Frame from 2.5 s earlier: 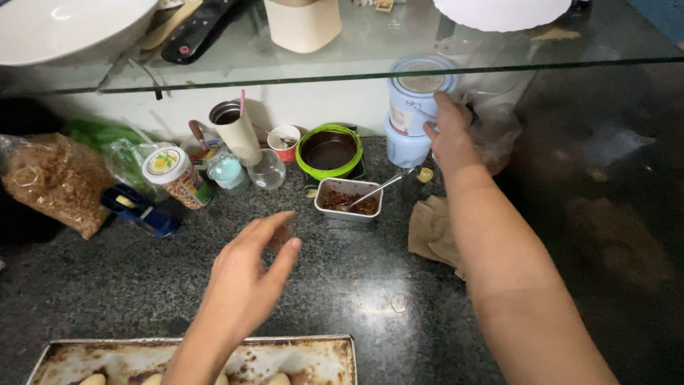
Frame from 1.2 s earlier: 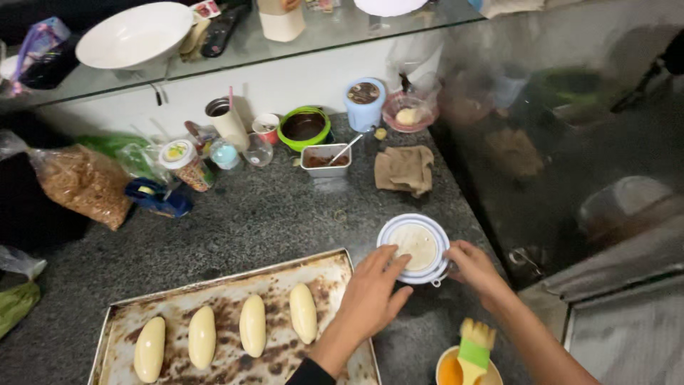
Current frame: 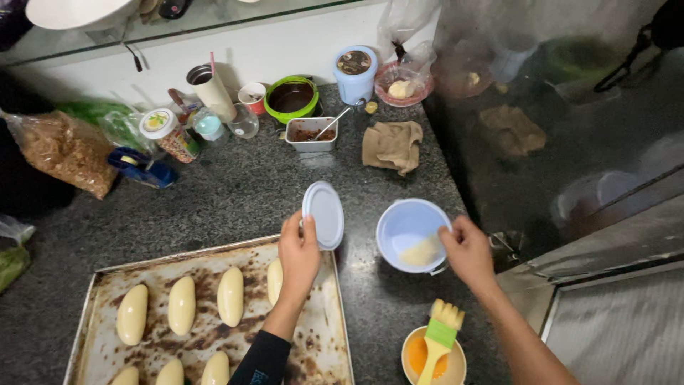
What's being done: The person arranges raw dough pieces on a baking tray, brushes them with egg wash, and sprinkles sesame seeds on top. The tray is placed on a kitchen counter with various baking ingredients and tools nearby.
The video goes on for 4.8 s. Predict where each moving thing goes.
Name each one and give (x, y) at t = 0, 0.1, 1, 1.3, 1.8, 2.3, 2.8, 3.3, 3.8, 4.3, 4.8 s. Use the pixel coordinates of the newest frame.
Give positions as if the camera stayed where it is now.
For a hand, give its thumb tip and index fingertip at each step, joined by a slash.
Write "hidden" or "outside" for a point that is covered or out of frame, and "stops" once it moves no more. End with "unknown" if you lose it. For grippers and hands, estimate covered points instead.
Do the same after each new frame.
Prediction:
light blue plastic sesame seed tub: (414, 235) (433, 225) (364, 225) (279, 242) (188, 310) (165, 323) (180, 313) (193, 319) (193, 324) (198, 337) (222, 313)
round light blue plastic lid: (324, 215) (342, 226) (402, 236) stops
left hand: (308, 219)/(307, 214) (328, 231)/(325, 227) (248, 257)/(251, 280) (119, 314)/(136, 314) (162, 334)/(163, 336) (125, 351)/(131, 347) (31, 335)/(40, 325) (46, 316)/(53, 309) (57, 364)/(69, 347) (188, 352)/(192, 347) (88, 328)/(99, 318)
right hand: (441, 229)/(454, 240) (464, 224)/(476, 239) (369, 243)/(387, 262) (253, 268)/(268, 286) (129, 345)/(141, 360) (104, 351)/(117, 361) (122, 338)/(134, 357) (135, 345)/(144, 369) (139, 345)/(151, 368) (154, 356)/(168, 371) (185, 330)/(199, 351)

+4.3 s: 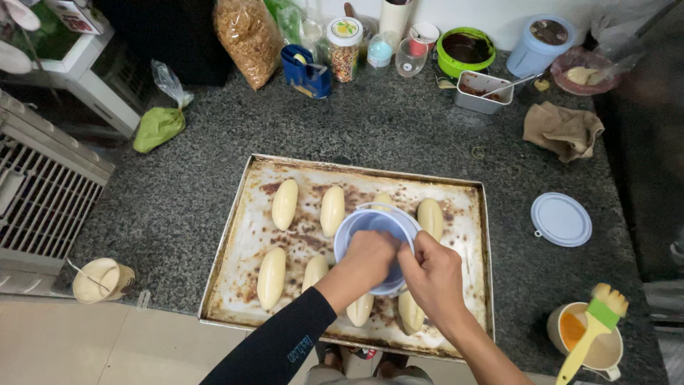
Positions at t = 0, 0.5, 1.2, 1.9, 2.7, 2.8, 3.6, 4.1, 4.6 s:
light blue plastic sesame seed tub: (377, 246) (400, 233) (425, 234) (439, 240) (443, 257) (452, 253) (493, 253) (500, 255) (515, 258)
left hand: (389, 254)/(392, 252) (344, 202)/(347, 197) (325, 198)/(329, 193) (337, 192)/(348, 183) (433, 264)/(432, 261) (442, 252)/(439, 249) (392, 204)/(390, 204) (392, 209)/(393, 208) (429, 212)/(435, 200)
right hand: (406, 245)/(419, 262) (430, 233)/(443, 255) (457, 236)/(470, 258) (472, 243)/(485, 267) (474, 258)/(486, 276) (482, 256)/(493, 276) (530, 259)/(540, 281) (536, 264)/(547, 288) (552, 267)/(565, 292)

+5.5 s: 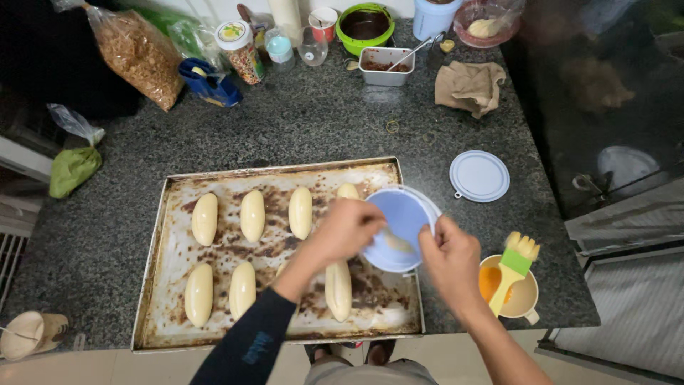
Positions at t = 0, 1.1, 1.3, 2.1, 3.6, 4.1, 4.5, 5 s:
light blue plastic sesame seed tub: (398, 230) (439, 215) (436, 210) (254, 275) (235, 313) (240, 320) (235, 336) (271, 312)
left hand: (379, 225)/(381, 221) (342, 179)/(349, 171) (342, 179)/(346, 174) (285, 269)/(284, 273) (142, 294)/(152, 284) (200, 336)/(207, 320) (279, 316)/(284, 312) (188, 308)/(196, 303)
right hand: (424, 227)/(437, 245) (473, 214)/(487, 236) (470, 211)/(483, 234) (284, 261)/(300, 276) (265, 311)/(276, 337) (267, 315)/(285, 336) (264, 329)/(282, 346) (299, 303)/(315, 321)

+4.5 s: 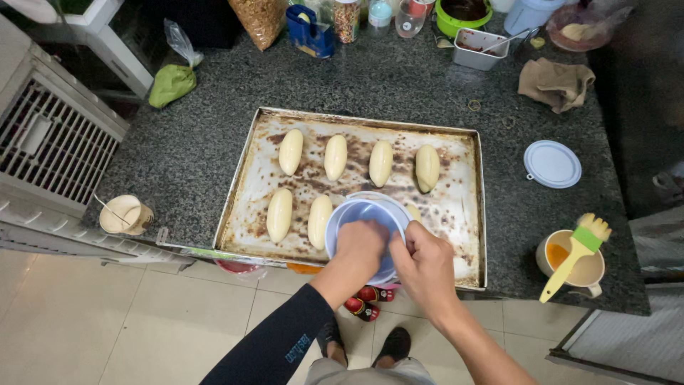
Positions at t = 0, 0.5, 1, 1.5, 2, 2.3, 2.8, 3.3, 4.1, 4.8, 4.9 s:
light blue plastic sesame seed tub: (368, 237) (393, 228) (415, 226) (420, 216) (425, 193) (439, 170) (476, 184) (469, 211) (460, 207) (483, 226) (484, 228)
left hand: (374, 246)/(378, 244) (321, 210)/(322, 210) (315, 203)/(316, 200) (315, 196)/(320, 193) (427, 198)/(436, 194) (437, 173)/(439, 174) (455, 184)/(468, 177) (455, 227)/(459, 225) (368, 220)/(367, 215) (362, 220)/(372, 215) (361, 212)/(372, 209)
right hand: (396, 235)/(410, 252) (422, 223)/(434, 242) (445, 223)/(459, 244) (453, 214)/(466, 234) (457, 193)/(469, 210) (475, 159)/(485, 174) (508, 183)/(520, 200) (500, 210)/(511, 222) (493, 207)/(504, 224) (518, 233)/(527, 254) (521, 238)/(529, 259)

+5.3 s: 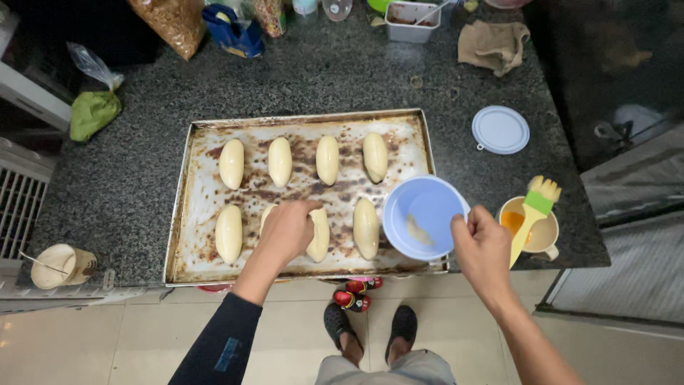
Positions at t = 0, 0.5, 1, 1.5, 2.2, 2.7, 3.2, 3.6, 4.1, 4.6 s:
light blue plastic sesame seed tub: (424, 218) (423, 227) (442, 227) (457, 213) (464, 210) (488, 179) (515, 114) (506, 106) (499, 114) (499, 114)
left hand: (307, 216)/(322, 204) (419, 229)/(418, 231) (441, 231)/(435, 231) (367, 229)/(367, 224) (368, 212)/(371, 206) (365, 215)/(369, 210) (395, 194)/(390, 192) (358, 198)/(348, 202) (179, 210)/(178, 201) (177, 188)/(169, 179)
right hand: (457, 214)/(470, 235) (454, 219)/(474, 235) (469, 220)/(486, 235) (486, 206)/(501, 224) (496, 205)/(511, 224) (516, 188)/(521, 203) (524, 125)/(517, 130) (516, 114)/(499, 128) (412, 119)/(403, 135) (326, 207)/(322, 215)

